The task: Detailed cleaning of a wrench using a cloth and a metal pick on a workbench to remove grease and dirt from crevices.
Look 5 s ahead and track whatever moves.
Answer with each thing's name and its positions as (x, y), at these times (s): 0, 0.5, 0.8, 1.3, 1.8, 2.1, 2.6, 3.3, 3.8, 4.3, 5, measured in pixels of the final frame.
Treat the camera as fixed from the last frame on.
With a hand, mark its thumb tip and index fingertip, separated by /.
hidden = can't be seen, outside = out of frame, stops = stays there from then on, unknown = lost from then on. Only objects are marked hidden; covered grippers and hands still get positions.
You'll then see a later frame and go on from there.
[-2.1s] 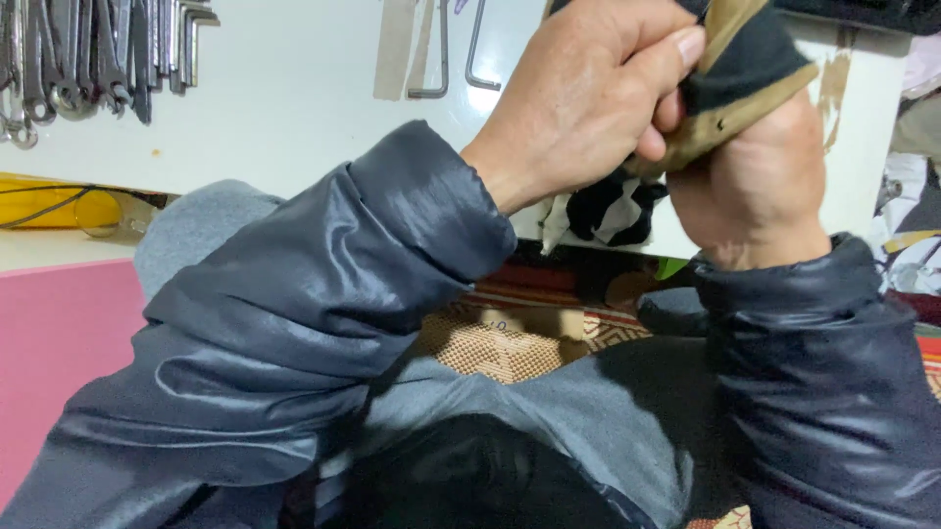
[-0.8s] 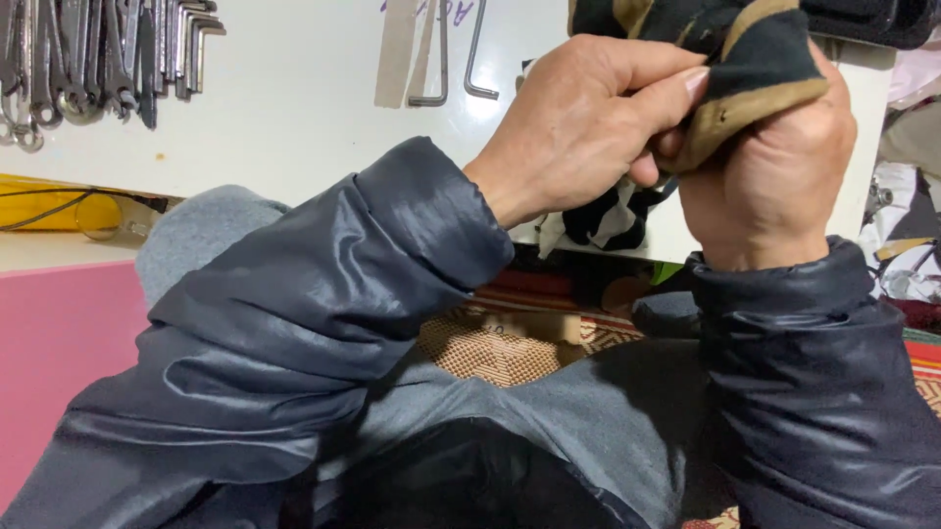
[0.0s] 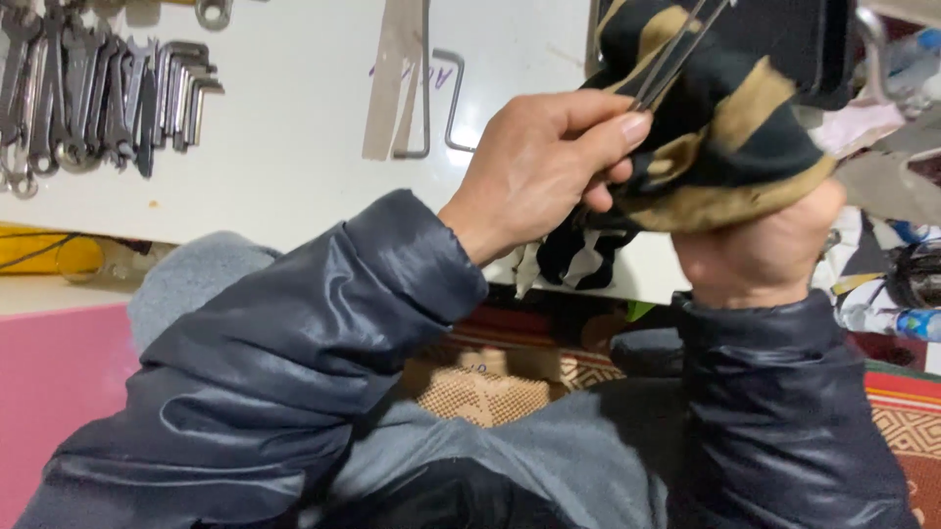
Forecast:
black and tan striped cloth: (713, 125) (660, 132) (669, 110) (700, 118) (684, 119) (730, 98) (670, 125) (689, 100) (757, 86) (672, 124) (790, 97)
metal tweezers: (665, 66) (689, 68) (672, 106) (686, 83) (691, 104) (699, 126) (679, 82) (690, 122) (699, 136) (704, 106) (693, 124)
left hand: (641, 126)/(656, 127) (636, 146)/(655, 150) (648, 162)/(656, 154) (645, 147)/(658, 163) (656, 163)/(667, 174) (650, 181)/(660, 188) (649, 147)/(637, 197) (649, 169)/(672, 187) (648, 179)/(665, 212) (653, 165)/(631, 212) (650, 181)/(668, 177)
right hand: (771, 124)/(711, 57) (672, 115)/(708, 95) (728, 77)/(754, 40) (739, 96)/(740, 69) (727, 92)/(742, 63) (835, 53)/(824, 28) (704, 130)/(702, 84) (744, 88)/(734, 55) (853, 58)/(850, 32) (702, 130)/(714, 85) (872, 72)/(874, 34)

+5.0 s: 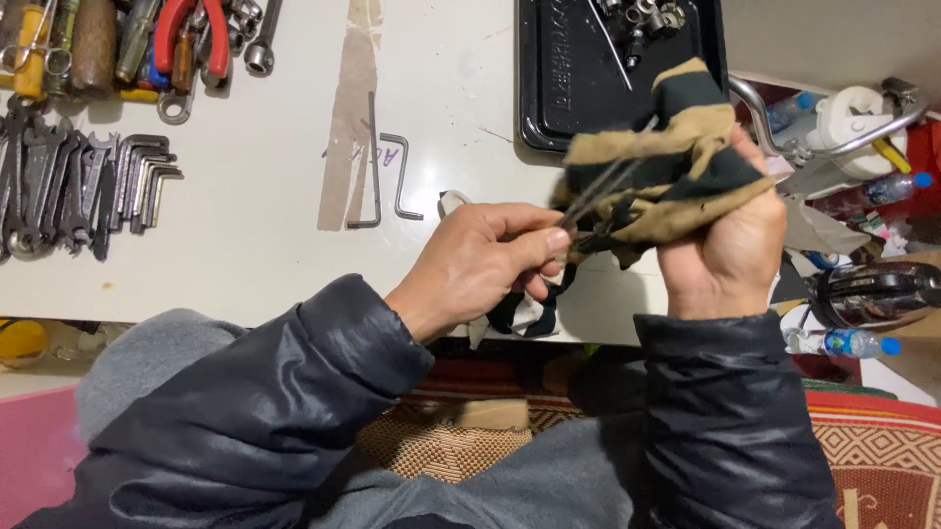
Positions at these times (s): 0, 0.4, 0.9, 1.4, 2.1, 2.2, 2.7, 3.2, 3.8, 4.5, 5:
black and tan striped cloth: (669, 165) (589, 202) (590, 201) (683, 166) (584, 239) (581, 250) (645, 204) (599, 206) (585, 210) (577, 204) (590, 207)
metal tweezers: (593, 191) (588, 173) (593, 177) (572, 164) (561, 154) (556, 165) (537, 207) (560, 229) hidden hidden (556, 222)
left hand: (564, 239)/(581, 233) (561, 220)/(573, 199) (566, 226)/(578, 196) (547, 221)/(561, 215) (558, 190)/(559, 157) (556, 194)/(565, 164) (521, 214)/(509, 231) (558, 251)/(581, 245) (554, 236)/(556, 269) (561, 249)/(559, 283) (560, 244)/(561, 274)
right hand: (722, 146)/(719, 117) (609, 201)/(624, 175) (612, 186)/(634, 168) (737, 140)/(717, 85) (598, 233)/(595, 197) (586, 239)/(584, 205) (670, 180)/(684, 160) (597, 196)/(598, 174) (561, 236)/(590, 181) (587, 209)/(596, 183) (584, 216)/(609, 177)

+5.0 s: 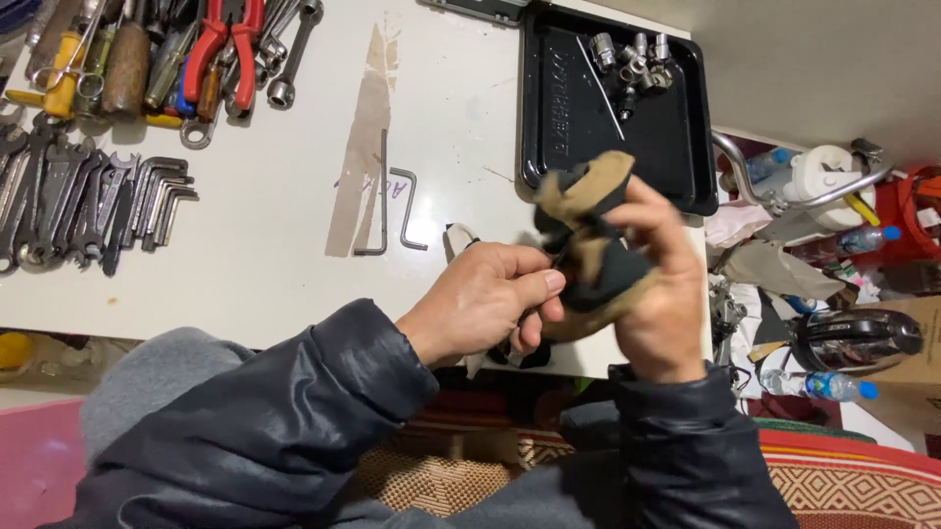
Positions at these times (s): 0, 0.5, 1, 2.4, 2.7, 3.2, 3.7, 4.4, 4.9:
black and tan striped cloth: (591, 247) (619, 228) (602, 243) (577, 267) (584, 259) (584, 264) (602, 271) (603, 255) (636, 247)
metal tweezers: (559, 259) (580, 253) (583, 262) (542, 277) (539, 279) (545, 285) (547, 269) (558, 263) (560, 259)
left hand: (562, 279)/(562, 307) (561, 284)/(575, 286) (567, 291)/(585, 289) (554, 277)/(566, 249) (553, 275)/(568, 251) (560, 272)/(569, 247) (559, 269)/(570, 252) (559, 269)/(571, 241) (553, 268)/(573, 243)
right hand: (585, 255)/(609, 221) (655, 214)/(679, 197) (629, 217)/(654, 202) (566, 264)/(573, 220) (573, 269)/(583, 219) (587, 266)/(595, 222) (585, 262)/(612, 227) (597, 249)/(600, 218) (655, 232)/(675, 200)

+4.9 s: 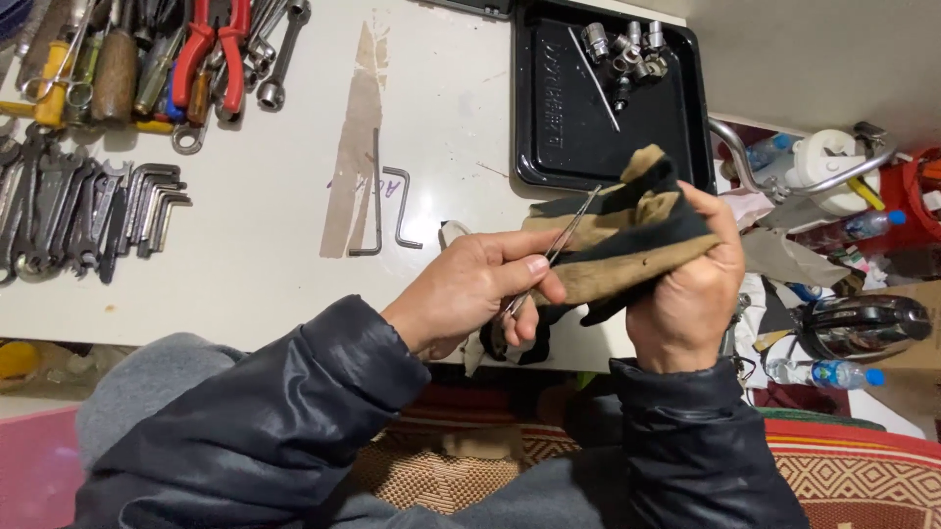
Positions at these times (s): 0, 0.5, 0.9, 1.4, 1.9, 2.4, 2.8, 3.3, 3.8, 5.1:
black and tan striped cloth: (629, 238) (612, 248) (608, 238) (635, 229) (570, 228) (610, 216) (588, 226) (594, 239) (612, 244) (613, 250)
metal tweezers: (553, 253) (554, 254) (559, 252) (574, 250) (543, 242) (572, 243) (562, 252) (566, 267) (528, 203) (531, 196)
left hand: (546, 262)/(566, 236) (545, 258)/(569, 234) (543, 252)/(566, 232) (550, 256)/(585, 245) (536, 240)/(566, 216) (543, 259)/(573, 240) (547, 263)/(578, 258) (553, 270)/(580, 278) (511, 226)/(534, 234) (530, 221)/(534, 221)
right hand: (648, 223)/(668, 189) (611, 235)/(621, 195) (607, 226)/(609, 187) (651, 217)/(673, 179) (576, 278)/(587, 190) (625, 217)/(644, 171) (597, 219)/(623, 189) (591, 231)/(605, 200) (689, 205)/(661, 188) (670, 232)/(659, 200)

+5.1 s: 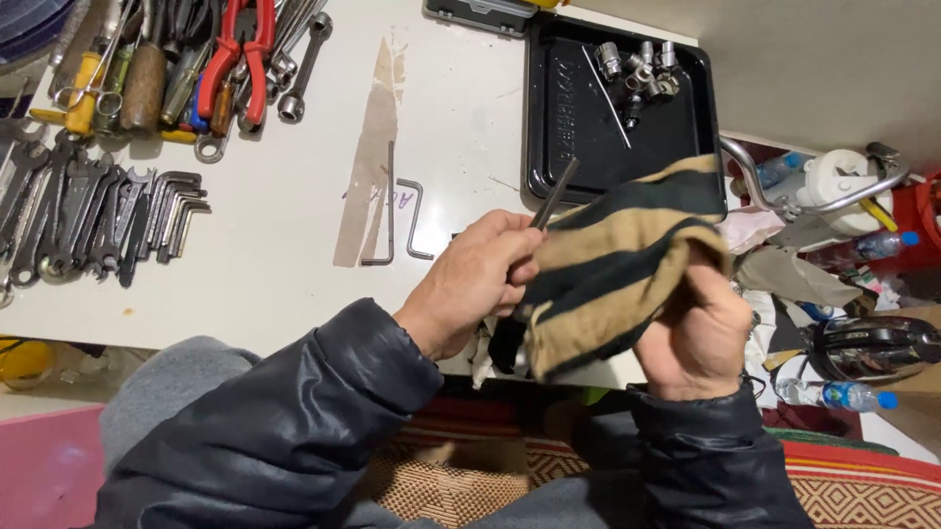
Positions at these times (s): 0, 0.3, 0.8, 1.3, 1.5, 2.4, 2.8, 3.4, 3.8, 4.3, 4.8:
black and tan striped cloth: (625, 264) (610, 241) (662, 235) (631, 246) (649, 238) (618, 248) (636, 241) (651, 237) (658, 233) (633, 239) (592, 276)
metal tweezers: (545, 210) (561, 232) (586, 269) (582, 277) (588, 265) (582, 268) (580, 269) (585, 266) (588, 274) (585, 290) (570, 254)
left hand: (545, 235)/(547, 234) (567, 272)/(576, 274) (569, 283)/(575, 291) (581, 288)/(587, 297) (572, 283)/(577, 294) (574, 286)/(589, 296) (566, 275)/(591, 296) (572, 274)/(595, 294) (575, 280)/(604, 295) (575, 311)/(598, 308) (556, 278)/(570, 278)
right hand: (682, 248)/(671, 217) (581, 268)/(592, 239) (679, 231)/(695, 216) (635, 217)/(656, 217) (654, 239)/(678, 229) (601, 240)/(622, 233) (614, 252)/(636, 242) (631, 248)/(661, 234) (673, 220)/(696, 217) (639, 241)/(666, 224) (579, 258)/(595, 243)

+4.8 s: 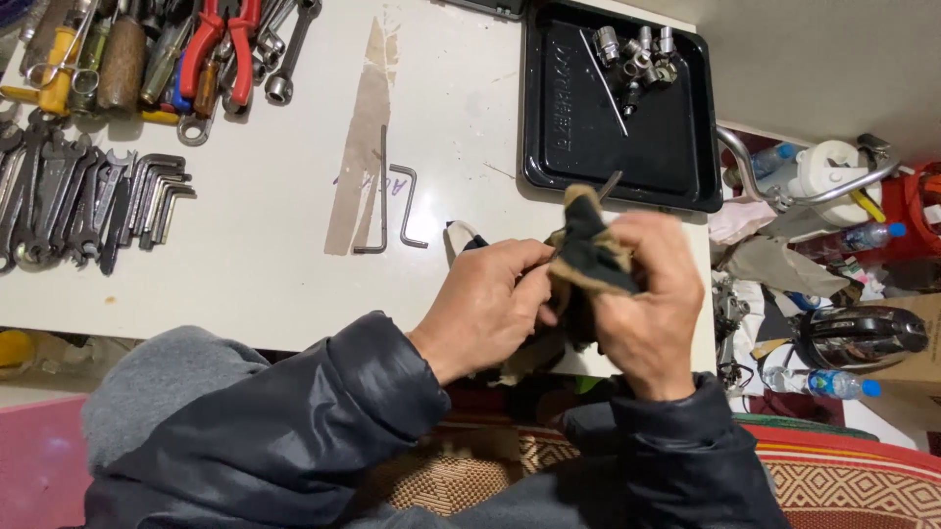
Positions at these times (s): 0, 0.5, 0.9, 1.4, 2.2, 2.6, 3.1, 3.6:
black and tan striped cloth: (588, 264) (587, 256) (590, 262) (593, 265) (626, 247) (621, 254) (621, 256) (582, 294)
metal tweezers: (566, 242) (555, 269) (555, 276) (555, 278) (583, 251) (587, 264) (578, 263) (564, 239)
left hand: (552, 267)/(566, 267) (552, 286)/(564, 278) (544, 293)/(557, 286) (547, 292)/(561, 288) (570, 291)/(582, 270) (572, 294)/(600, 288) (572, 290)/(570, 260) (548, 265)/(554, 266)
right hand: (575, 247)/(592, 231) (589, 232)/(600, 226) (589, 237)/(597, 237) (592, 242)/(605, 244) (668, 223)/(665, 207) (648, 222)/(643, 194) (639, 235)/(642, 206) (587, 278)/(602, 260)

